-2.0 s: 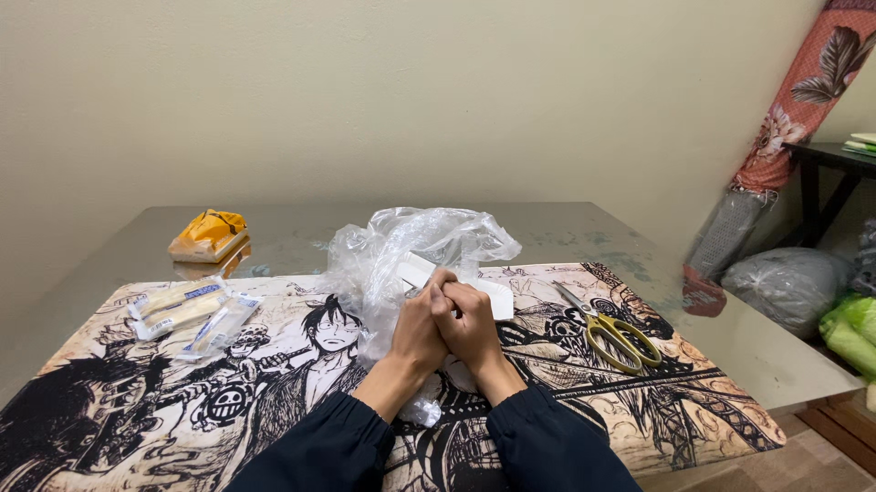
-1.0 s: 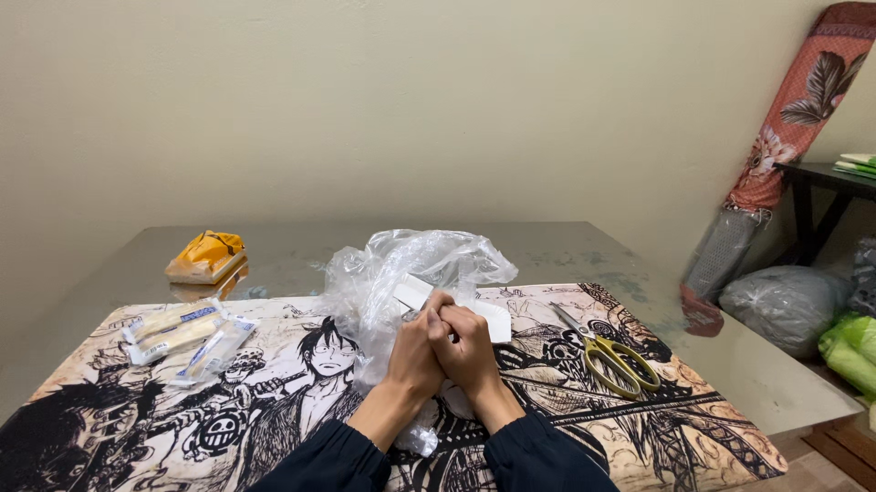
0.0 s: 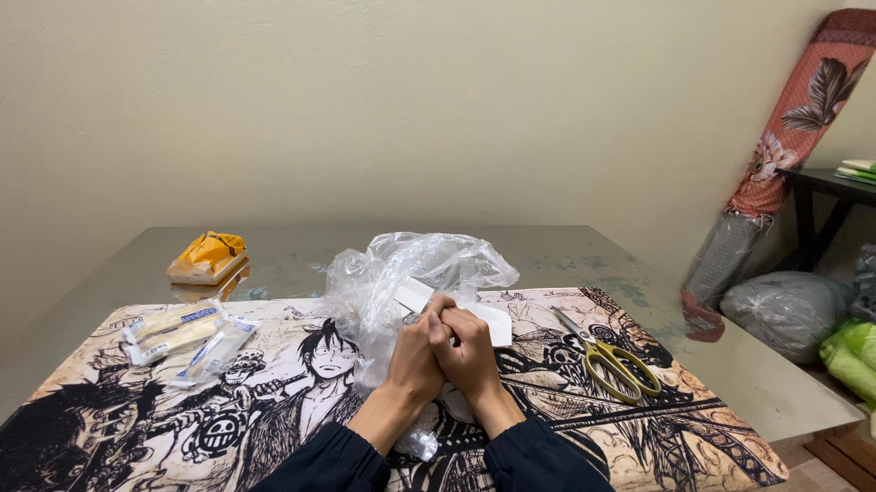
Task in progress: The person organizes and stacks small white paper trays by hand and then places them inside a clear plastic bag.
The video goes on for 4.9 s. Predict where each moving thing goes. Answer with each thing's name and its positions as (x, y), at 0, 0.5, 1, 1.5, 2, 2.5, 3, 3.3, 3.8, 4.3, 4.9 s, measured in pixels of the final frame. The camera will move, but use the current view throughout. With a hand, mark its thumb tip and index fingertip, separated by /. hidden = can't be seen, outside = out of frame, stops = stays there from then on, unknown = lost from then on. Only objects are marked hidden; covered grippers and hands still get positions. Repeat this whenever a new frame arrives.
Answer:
left hand: (460, 342)/(455, 344) (417, 307)/(445, 277) (425, 322)/(438, 341) (431, 323)/(437, 345) (436, 315)/(450, 322) (424, 324)/(454, 328) (432, 321)/(457, 327) (433, 322)/(457, 316) (446, 326)/(466, 306) (457, 293)/(470, 313) (468, 313)/(464, 316)
right hand: (429, 322)/(442, 350) (499, 305)/(510, 278) (504, 338)/(488, 330) (487, 323)/(486, 299) (501, 338)/(482, 329) (493, 327)/(481, 309) (497, 334)/(469, 326) (475, 324)/(461, 321) (472, 340)/(468, 340) (476, 311)/(462, 286) (455, 298)/(436, 281)

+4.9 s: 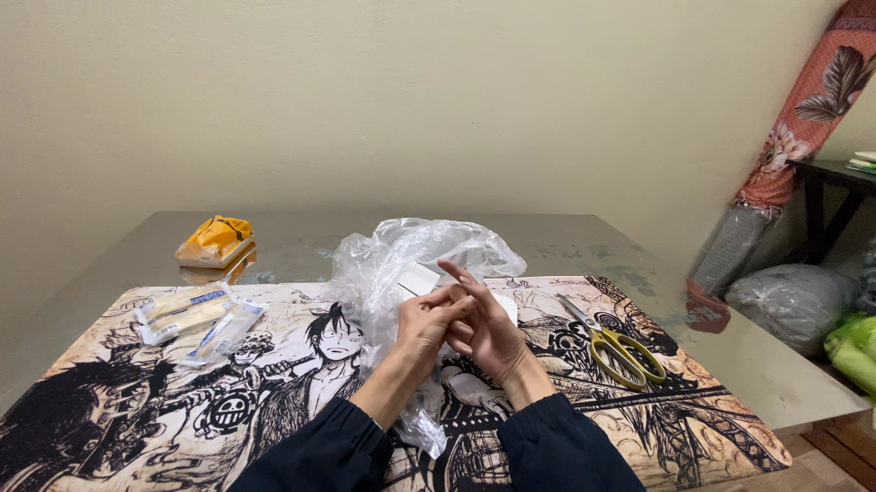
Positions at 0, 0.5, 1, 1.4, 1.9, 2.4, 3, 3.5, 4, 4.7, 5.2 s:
clear plastic bag: (408, 268) (408, 268) (408, 268) (408, 268) (408, 268) (408, 268) (408, 268) (396, 285) (395, 286) stops
small white paper tray: (505, 307) (505, 307) (505, 307) (505, 307) (505, 307) (505, 307) (505, 307) (473, 309) (502, 323) (393, 279) (403, 282)
left hand: (476, 299)/(472, 302) (469, 291)/(467, 289) (474, 276)/(481, 292) (472, 289)/(471, 297) (479, 284)/(479, 306) (487, 337)/(478, 307) (369, 355)/(398, 308) (395, 367)/(392, 308) (394, 367)/(394, 311) (397, 379)/(399, 341) (390, 373)/(396, 338)
right hand: (464, 283)/(444, 266) (468, 278)/(450, 255) (483, 272)/(464, 252) (485, 273)/(464, 249) (481, 275)/(465, 257) (495, 271)/(493, 257) (521, 285)/(524, 271) (494, 325)/(508, 297) (539, 338)/(552, 310) (421, 286)/(425, 277) (413, 279)/(440, 284)

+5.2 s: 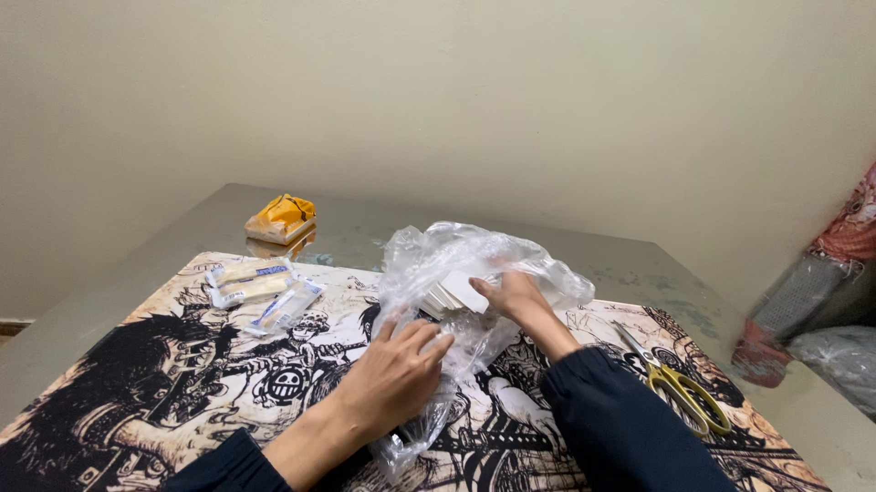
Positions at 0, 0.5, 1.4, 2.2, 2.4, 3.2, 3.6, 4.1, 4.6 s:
clear plastic bag: (458, 298) (473, 295) (528, 292) (511, 278) (505, 280) (511, 311) (511, 314) (522, 320) (514, 325)
stack of white paper trays: (442, 298) (442, 298) (491, 314) (476, 337) (472, 340) (476, 352) stops
left hand: (440, 379)/(450, 344) (469, 396)/(443, 347) (310, 247)/(318, 232) (460, 71)/(478, 45) (491, 94)/(504, 56) (532, 181)/(531, 165) (509, 196)/(512, 174) (566, 283)/(548, 257) (538, 256)/(529, 205)
right hand: (470, 285)/(494, 295) (558, 292)/(596, 254) (768, 343)/(759, 340) (658, 110)/(656, 101) (576, 127)/(571, 109) (525, 185)/(524, 207) (549, 202)/(544, 209) (535, 214)/(534, 217) (525, 246)/(521, 232)

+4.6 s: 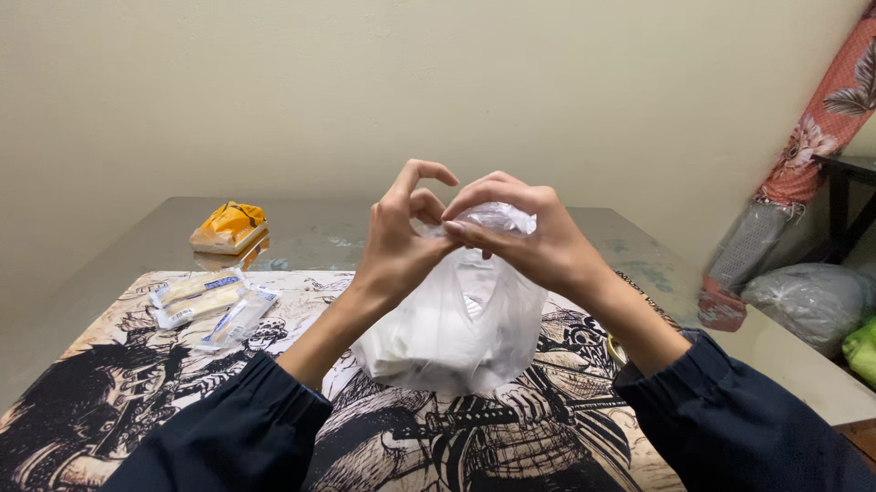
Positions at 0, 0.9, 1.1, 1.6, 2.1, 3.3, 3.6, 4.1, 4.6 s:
clear plastic bag: (452, 312) (447, 315) (445, 318) (441, 320) (425, 323) (422, 340) stops
left hand: (473, 240)/(457, 190) (430, 207)/(420, 231) (417, 233)/(434, 228) (442, 237)/(449, 235) (370, 225)/(370, 235) (458, 323)/(453, 291) (452, 333)/(447, 299) (452, 335)/(447, 301) (453, 327)/(444, 298)
right hand: (455, 231)/(451, 218) (448, 252)/(443, 241) (451, 265)/(440, 258) (468, 283)/(460, 280) (478, 381)/(460, 369) (452, 298)/(447, 276) (447, 311)/(447, 295) (453, 314)/(441, 299) (454, 308)/(445, 296)

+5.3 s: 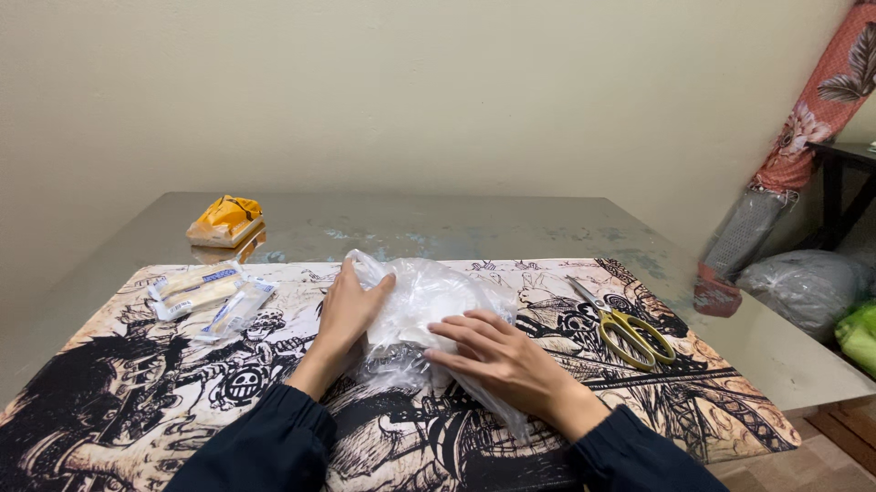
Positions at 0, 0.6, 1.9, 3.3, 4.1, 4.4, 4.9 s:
clear plastic bag: (424, 325) (420, 315) (414, 314) (416, 317) (409, 316) stops
left hand: (392, 281)/(350, 262) (382, 251)/(381, 249) (417, 261)/(417, 235) (425, 258)/(425, 259) (416, 280)/(414, 254) (417, 290)/(422, 261) (397, 271)/(398, 250)
right hand: (459, 373)/(428, 355) (424, 409)/(423, 388) (397, 292)/(396, 268) (440, 254)/(435, 261) (408, 279)/(412, 275) (413, 289)/(400, 282) (415, 295)/(398, 290)

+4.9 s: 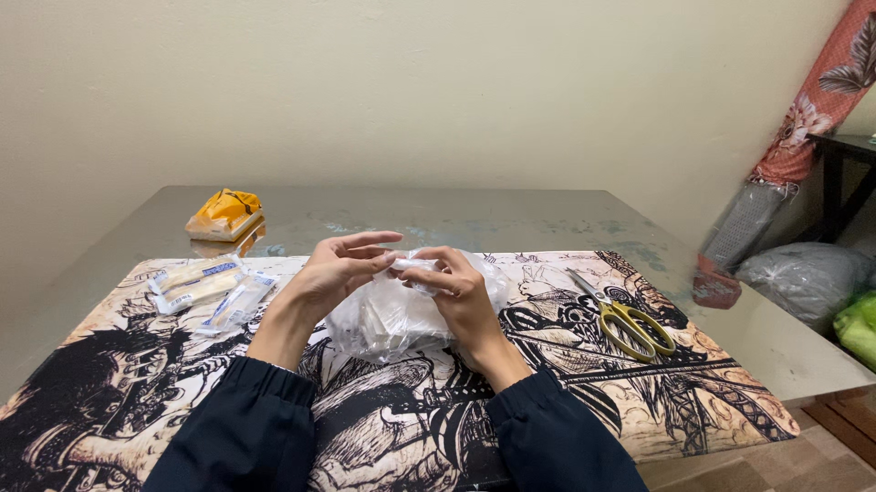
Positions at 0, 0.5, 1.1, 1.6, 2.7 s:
left hand: (398, 264)/(399, 243) (389, 269)/(381, 244) (382, 257)/(368, 242) (375, 254)/(362, 239) (369, 249)/(353, 240)
right hand: (416, 287)/(399, 283) (414, 288)/(400, 284) (433, 298)/(419, 298) (431, 299)/(418, 301) (438, 281)/(428, 282)

